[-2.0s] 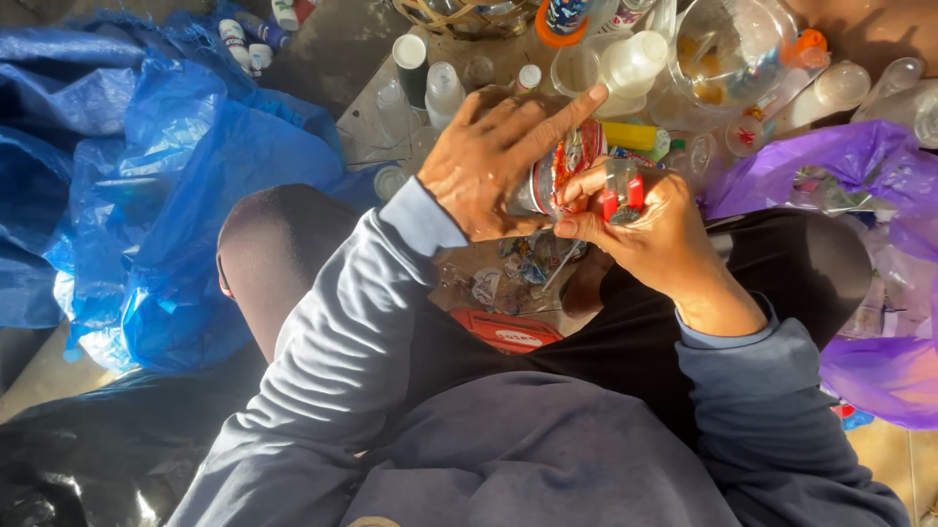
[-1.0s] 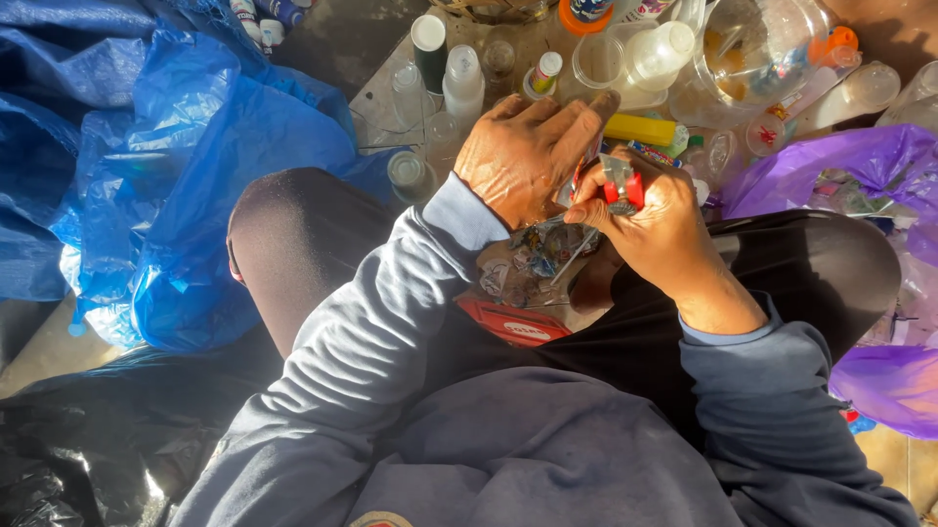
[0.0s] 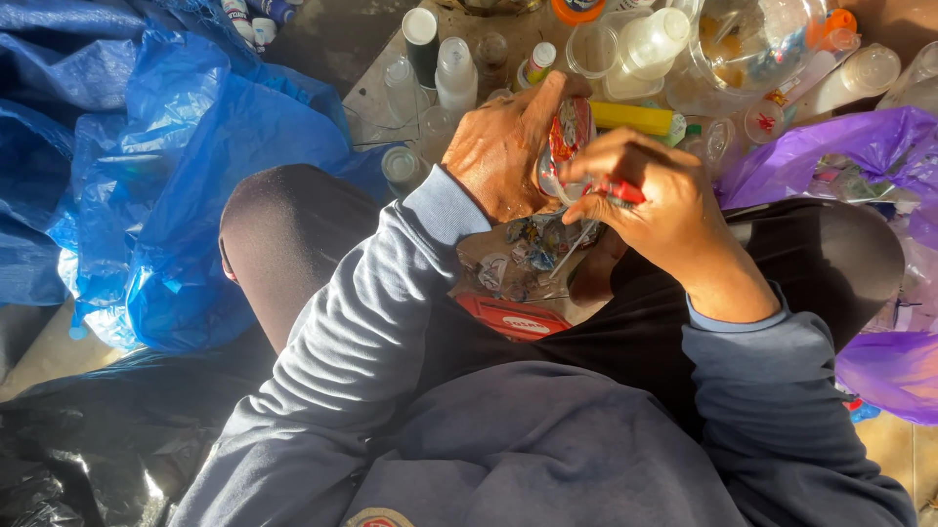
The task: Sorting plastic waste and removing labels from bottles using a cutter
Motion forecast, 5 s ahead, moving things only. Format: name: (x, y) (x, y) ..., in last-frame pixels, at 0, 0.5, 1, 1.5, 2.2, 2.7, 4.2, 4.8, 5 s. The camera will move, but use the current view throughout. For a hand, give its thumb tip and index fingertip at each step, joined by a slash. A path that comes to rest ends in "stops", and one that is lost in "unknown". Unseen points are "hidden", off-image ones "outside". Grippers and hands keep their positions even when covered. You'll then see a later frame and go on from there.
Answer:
red cutter knife: (620, 192) (605, 199) (612, 173) (643, 21) (709, 103) (610, 154) (626, 144) (627, 171) (634, 165)
plastic cup with red, white and yellow print: (558, 154) (556, 161) (559, 146) (549, 35) (548, 130) (534, 85) (539, 126) (542, 145) (533, 150)
red and orange patterned lid film: (570, 130) (570, 143) (573, 124) outside (566, 99) (554, 42) (560, 94) (584, 122) (583, 119)
left hand: (549, 195)/(559, 84) (556, 194)/(564, 109) (568, 188)/(577, 86) (575, 81)/outside (555, 196)/(582, 112) (547, 112)/outside (525, 175)/(556, 75) (549, 191)/(581, 101) (551, 174)/(583, 120)
right hand: (564, 200)/(568, 175) (552, 224)/(566, 208) (574, 187)/(583, 187) (586, 52)/(601, 52) (627, 126)/(652, 114) (608, 158)/(616, 143) (655, 117)/(648, 106) (584, 189)/(584, 186) (576, 190)/(585, 186)

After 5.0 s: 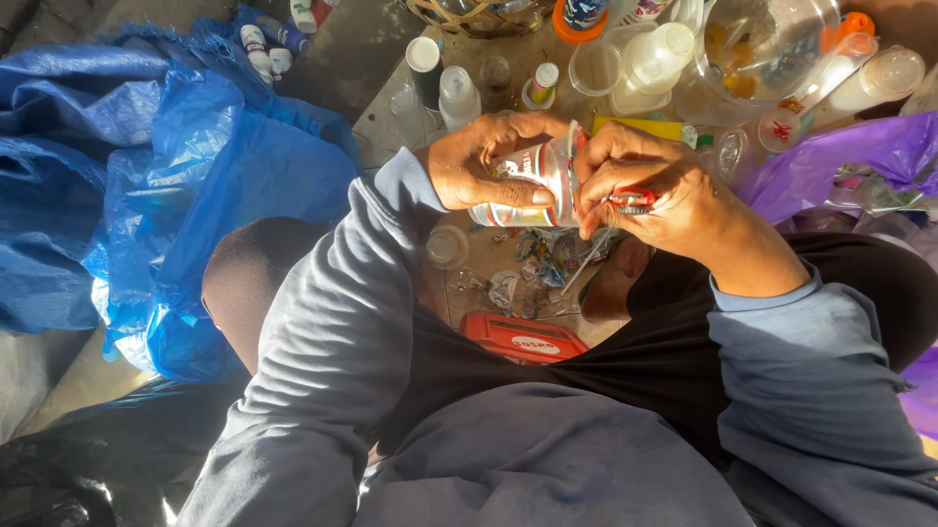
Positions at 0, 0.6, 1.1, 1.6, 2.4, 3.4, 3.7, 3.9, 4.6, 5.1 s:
red cutter knife: (630, 199) (639, 209) (637, 184) (703, 195) (640, 166) (648, 185) (601, 202) (594, 202) (565, 171) (532, 109)
plastic cup with red, white and yellow print: (528, 184) (531, 189) (564, 161) (534, 166) (546, 161) (496, 222) (424, 123) (372, 101) (501, 155) (498, 116)
red and orange patterned lid film: (577, 154) hidden hidden (600, 202) (596, 177) hidden hidden hidden hidden hidden
left hand: (545, 210)/(578, 153) (533, 176)/(578, 132) (593, 193)/(565, 117) (545, 223)/(529, 140) (551, 223)/(566, 101) (484, 278)/(513, 184) (460, 149)/(398, 62) (379, 86)/(321, 51) (515, 144)/(472, 144) (384, 71)/outside
right hand: (571, 224)/(581, 220) (565, 212)/(582, 214) (594, 182)/(592, 176) (618, 199)/(637, 213) (588, 198)/(594, 182) (622, 201)/(628, 189) (593, 225)/(603, 217) (601, 228)/(601, 211) (514, 187)/(535, 153) (510, 122)/(525, 107)

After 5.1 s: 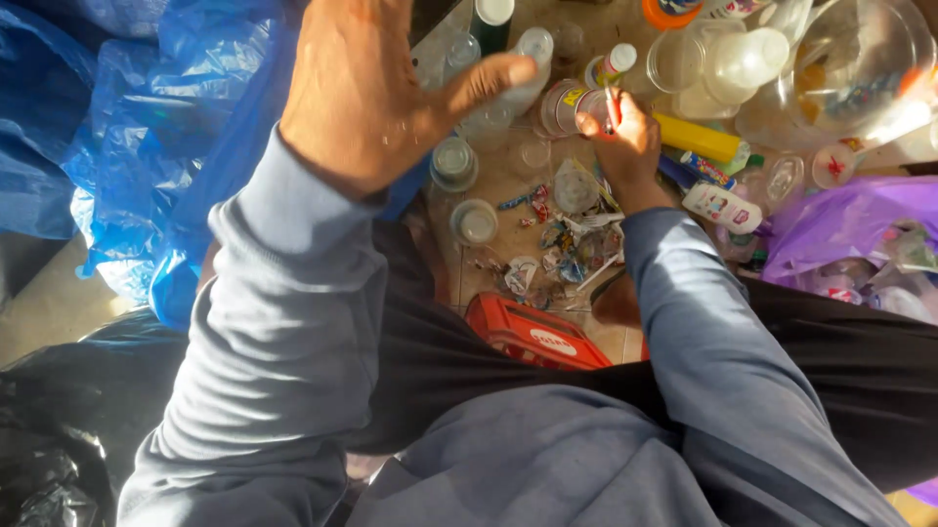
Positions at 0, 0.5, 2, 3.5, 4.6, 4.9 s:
red cutter knife: (613, 108) (578, 88) (803, 344) (781, 271) (632, 227) (605, 205)
plastic cup with red, white and yellow print: (572, 108) (554, 103) (554, 131) (554, 131) hidden hidden
small clear plastic cup: hidden hidden (833, 329) (612, 196) (533, 157) (529, 119)
red lid film with white lettering: hidden hidden hidden (687, 262) (614, 177) hidden
left hand: (534, 71)/outside (457, 36)/outside unknown
right hand: (585, 118)/(604, 104) (560, 105)/(582, 93) (782, 342)/(799, 341) (713, 241)/(739, 246) (615, 238)/(614, 265) (594, 222)/(593, 249)

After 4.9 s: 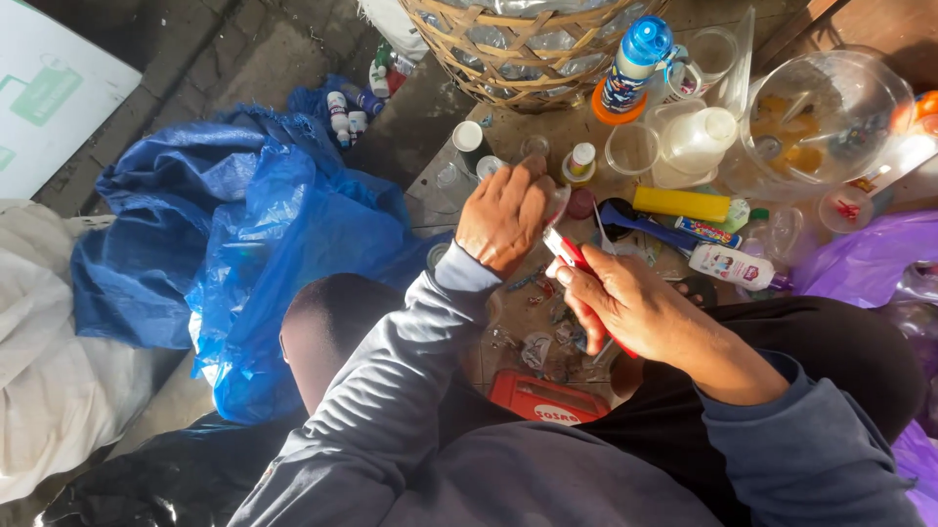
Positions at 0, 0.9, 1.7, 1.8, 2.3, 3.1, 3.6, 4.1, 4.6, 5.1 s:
red cutter knife: (573, 259) (587, 249) (612, 257) (608, 244) (590, 248) (611, 253) (629, 229) (645, 243) (688, 249) (661, 242)
small clear plastic cup: (553, 205) (544, 228) (555, 236) (551, 228) (548, 224) (565, 221) (570, 226) (562, 218) (574, 230) (583, 257)
red lid film with white lettering: hidden hidden hidden hidden hidden (580, 255) (597, 243) (600, 231) (636, 265) (637, 261)
left hand: (545, 195)/(546, 182) (569, 271)/(572, 194) (576, 274)/(593, 236) (575, 265)/(603, 193) (592, 258)/(594, 212) (571, 258)/(567, 250) (582, 238)/(584, 237) (564, 196)/(568, 207) (565, 213)/(585, 226) (606, 274)/(601, 274)
right hand: (564, 273)/(574, 298) (558, 273)/(564, 239) (561, 260)/(575, 261) (562, 247)/(578, 244) (555, 245)/(576, 247) (569, 269)/(585, 262) (583, 259)/(599, 240) (591, 261)/(610, 266) (624, 312)/(635, 258) (603, 266)/(620, 258)

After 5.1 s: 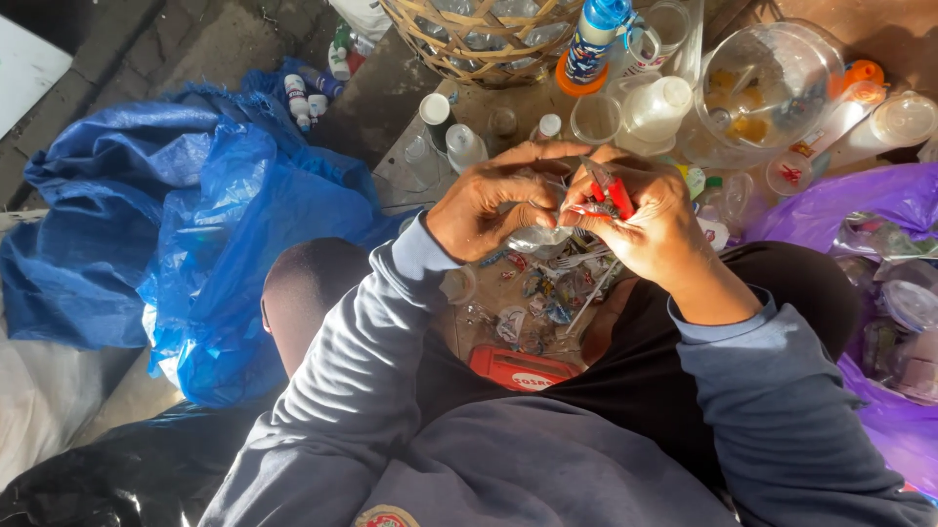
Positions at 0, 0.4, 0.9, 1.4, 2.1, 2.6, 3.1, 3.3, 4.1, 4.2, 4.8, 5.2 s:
red cutter knife: (611, 190) (624, 235) (713, 173) (647, 189) (618, 224) (625, 219) (672, 226) (610, 245) (614, 253) (627, 262) (637, 231) (638, 230)
small clear plastic cup: (542, 222) (531, 259) (518, 214) (541, 194) (535, 176) (532, 190) (535, 195) (550, 208) (579, 203) (567, 209) (543, 183) (543, 186)
red lid film with white lettering: (589, 211) (595, 260) (644, 232) (621, 221) hidden hidden hidden hidden hidden hidden hidden hidden
left hand: (559, 225)/(554, 226) (543, 244)/(545, 256) (489, 177)/(497, 200) (529, 234)/(514, 209) (523, 201)/(547, 142) (520, 198)/(533, 177) (512, 207)/(537, 179) (543, 203)/(560, 174) (566, 237)/(552, 221) (560, 227)/(546, 210) (567, 241)/(545, 166) (533, 207)/(552, 145)
right hand: (555, 218)/(572, 209) (569, 273)/(582, 273) (625, 200)/(635, 202) (626, 237)/(637, 210) (611, 239)/(607, 208) (612, 233)/(617, 204) (611, 248)/(626, 194) (582, 245)/(576, 233) (583, 247)/(586, 252) (585, 255)/(594, 260) (607, 238)/(618, 226) (614, 266)/(620, 223)

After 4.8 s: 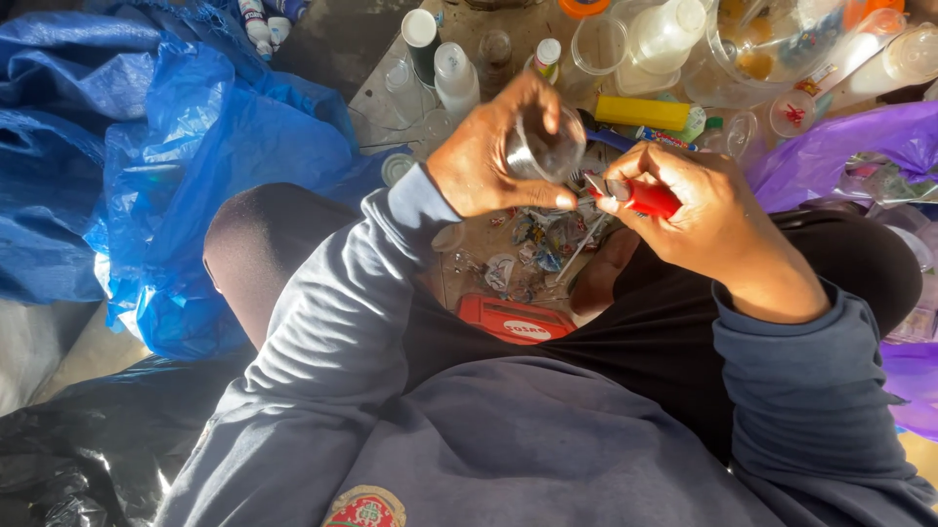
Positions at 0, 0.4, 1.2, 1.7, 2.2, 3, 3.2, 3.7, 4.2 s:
red cutter knife: (642, 198) (642, 196) (598, 205) (603, 186) (612, 185) (607, 232) (612, 240) (618, 226) (659, 195)
small clear plastic cup: (544, 143) (541, 148) (550, 157) (544, 148) (543, 145) (555, 203) (550, 206) (554, 206) (547, 173)
left hand: (567, 208)/(547, 125) (530, 171)/(553, 102) (529, 182)/(548, 104) (543, 172)/(545, 99) (535, 184)/(542, 80) (566, 259)/(565, 207) (569, 263)/(592, 186) (570, 237)/(583, 200) (567, 247)/(572, 143)
right hand: (609, 205)/(622, 192) (615, 235)/(622, 189) (599, 222)/(602, 207) (600, 197)/(607, 170) (611, 195)/(618, 163) (579, 236)/(591, 230) (575, 235)/(586, 237) (586, 241)/(598, 230) (618, 232)/(629, 193)

